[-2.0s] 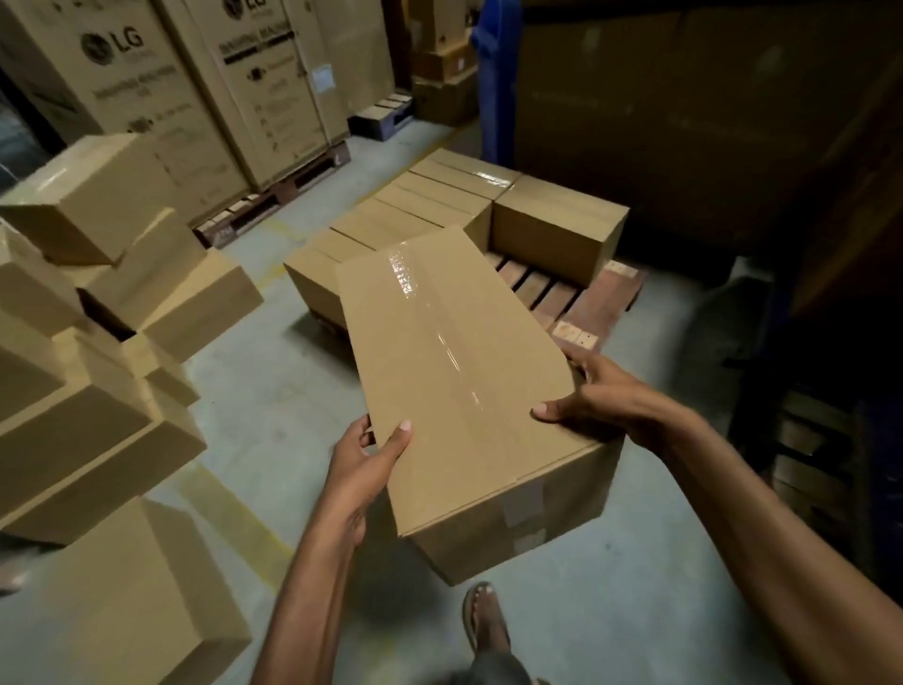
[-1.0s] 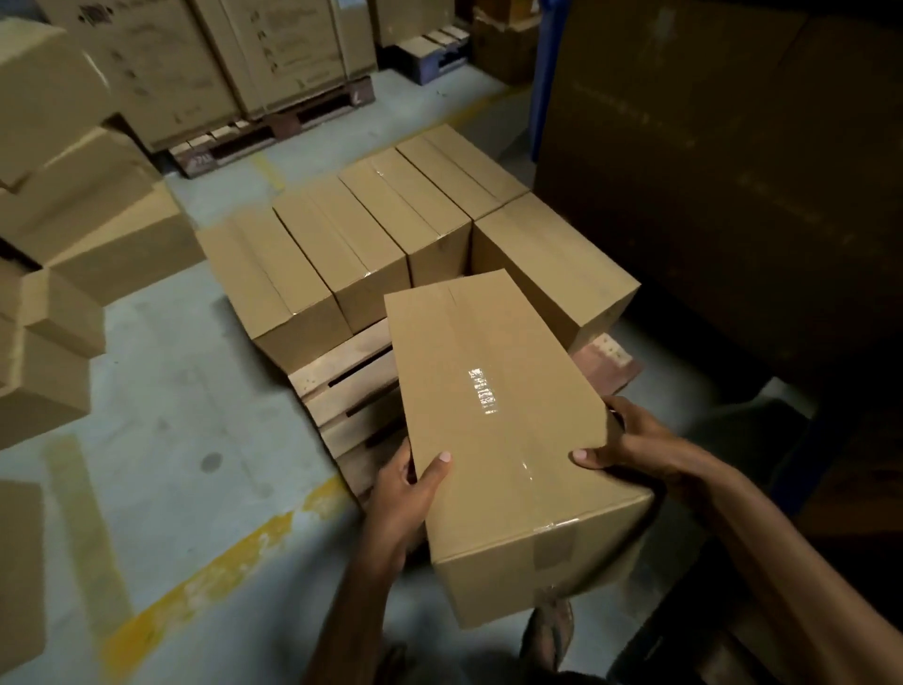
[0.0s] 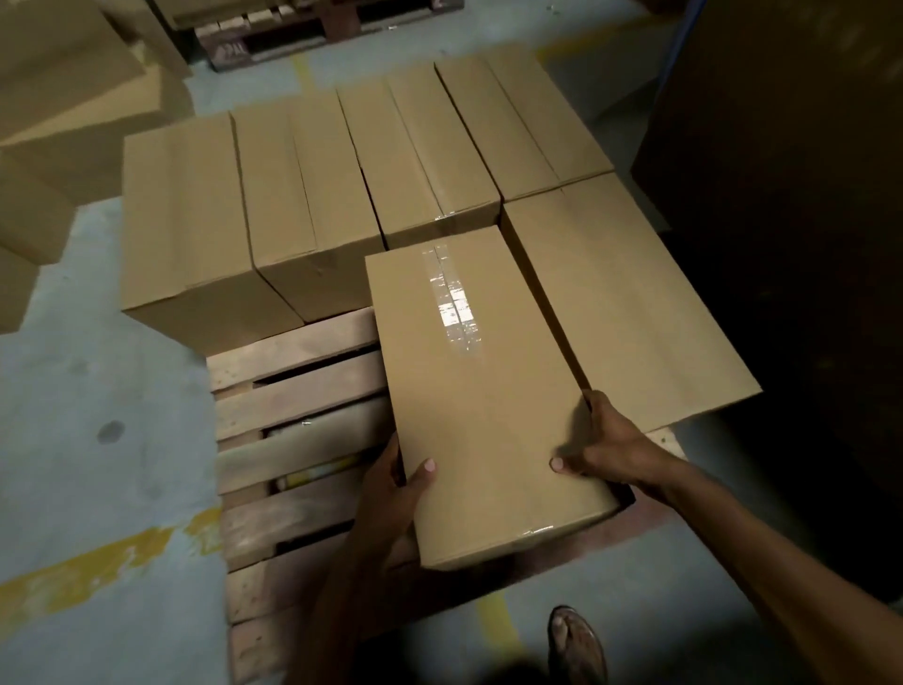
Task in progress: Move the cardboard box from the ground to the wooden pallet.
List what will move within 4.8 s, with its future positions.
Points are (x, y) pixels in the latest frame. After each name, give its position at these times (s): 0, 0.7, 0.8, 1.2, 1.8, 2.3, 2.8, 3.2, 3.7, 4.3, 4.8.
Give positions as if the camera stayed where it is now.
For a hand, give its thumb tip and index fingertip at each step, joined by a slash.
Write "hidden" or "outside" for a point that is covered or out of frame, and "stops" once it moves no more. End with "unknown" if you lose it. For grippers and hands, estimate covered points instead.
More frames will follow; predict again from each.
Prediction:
taped brown cardboard box: (483, 395) (490, 343) (490, 343) (495, 340) (499, 338) (502, 343) (502, 340) (497, 341) stops
left hand: (434, 465)/(421, 432) (466, 414)/(442, 387) (467, 416)/(441, 389) (463, 418)/(439, 387) (463, 417)/(443, 382) (461, 418)/(443, 377) (462, 416)/(448, 376) (464, 423)/(451, 386) (469, 448)/(442, 404) (469, 444)/(437, 401) (468, 452)/(434, 409)
right hand: (553, 462)/(581, 393) (553, 413)/(558, 361) (563, 403)/(561, 360) (604, 385)/(603, 354) (633, 393)/(612, 367) (628, 447)/(603, 374) (621, 447)/(603, 371) (631, 444)/(606, 375) (603, 473)/(584, 412) (582, 421)/(589, 398) (611, 411)/(597, 397)

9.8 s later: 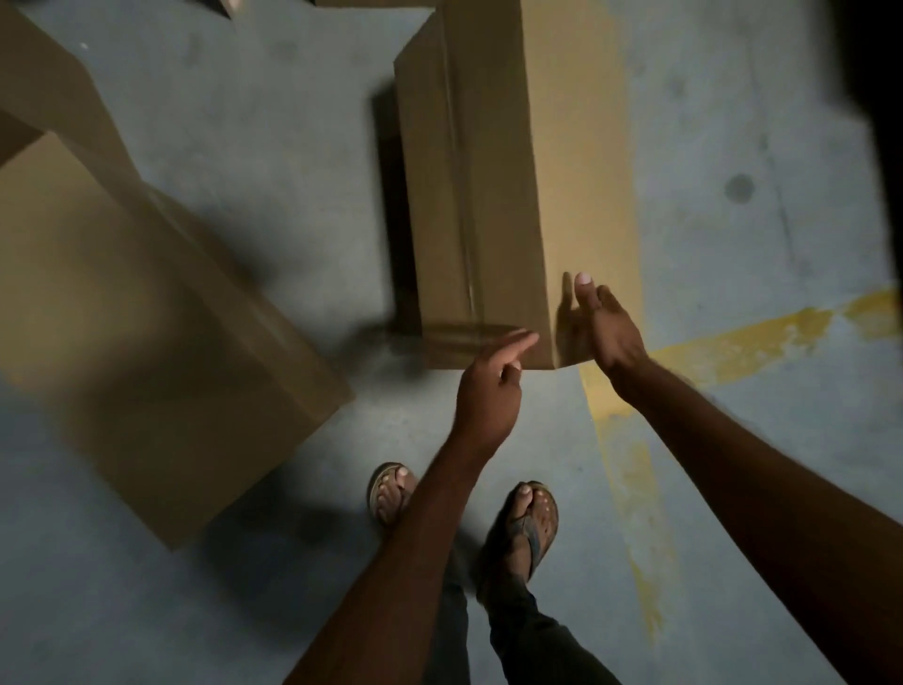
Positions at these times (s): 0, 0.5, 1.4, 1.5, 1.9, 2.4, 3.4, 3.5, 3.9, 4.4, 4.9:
taped brown cardboard box: (515, 184) (553, 183) outside hidden hidden hidden outside outside outside outside outside
left hand: (518, 363)/(539, 339) (510, 279)/(484, 282) unknown
right hand: (582, 268)/(586, 292) (645, 255)/(661, 243) unknown

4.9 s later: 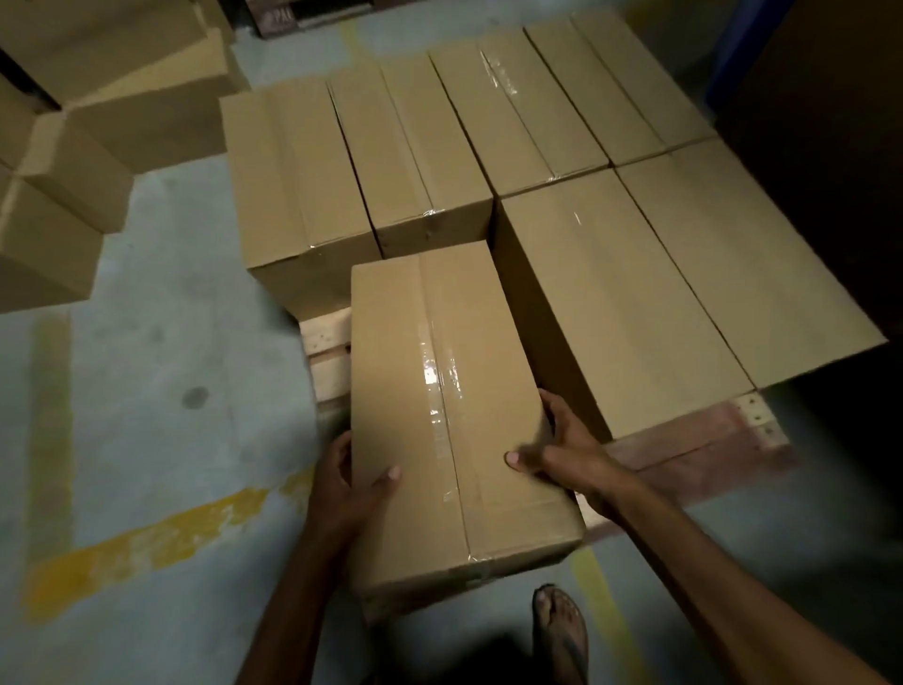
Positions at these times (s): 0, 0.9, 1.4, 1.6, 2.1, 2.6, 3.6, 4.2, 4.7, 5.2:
taped brown cardboard box: (451, 417) (496, 346) (484, 343) (480, 338) (486, 339) (488, 349) stops
left hand: (404, 463)/(361, 430) (470, 405)/(431, 370) (464, 415)/(431, 370) (464, 422)/(428, 380) (465, 431)/(432, 398) (460, 452)/(433, 402) unknown
right hand: (508, 461)/(530, 393) (565, 382)/(572, 328) (526, 395)/(529, 344) (543, 398)/(562, 343) (595, 443)/(602, 359) (601, 459)/(604, 382) unknown

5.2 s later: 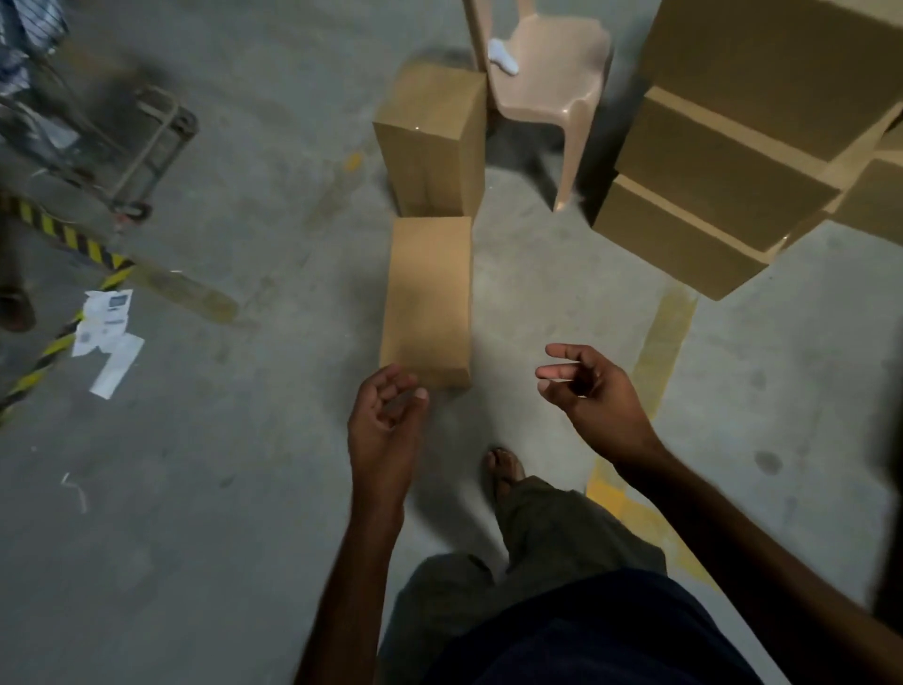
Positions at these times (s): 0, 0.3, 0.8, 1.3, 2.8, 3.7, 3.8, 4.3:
taped brown cardboard box: (427, 299) (427, 299) (432, 292) (457, 295) (509, 361) outside outside outside
left hand: (422, 393)/(404, 368) (368, 342)/(360, 327) (382, 346)/(368, 335) (413, 341)/(421, 332) (440, 361)/(425, 354) outside outside unknown
right hand: (547, 385)/(546, 355) (457, 329)/(460, 310) (437, 353)/(450, 336) (458, 326)/(477, 344) (532, 412)/(544, 389) outside unknown

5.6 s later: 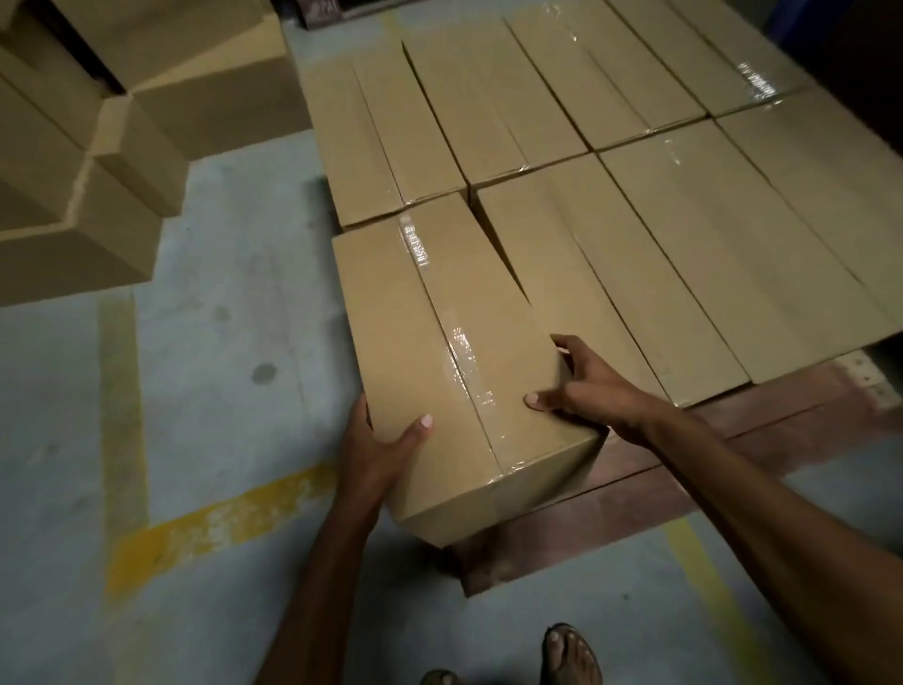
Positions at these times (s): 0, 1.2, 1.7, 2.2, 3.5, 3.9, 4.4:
taped brown cardboard box: (459, 360) (457, 338) (460, 333) (463, 337) (450, 339) (451, 329) (451, 329)
left hand: (430, 415)/(377, 387) (449, 430)/(402, 394) (441, 436)/(408, 395) (448, 443)/(406, 401) (434, 416)/(404, 379) (341, 395)/(332, 367) (192, 264)/(201, 238)
right hand: (528, 403)/(544, 343) (552, 446)/(552, 372) (573, 363)/(560, 362) (578, 366)/(564, 362) (550, 429)/(544, 359) (463, 418)/(464, 382) (266, 306)/(277, 283)

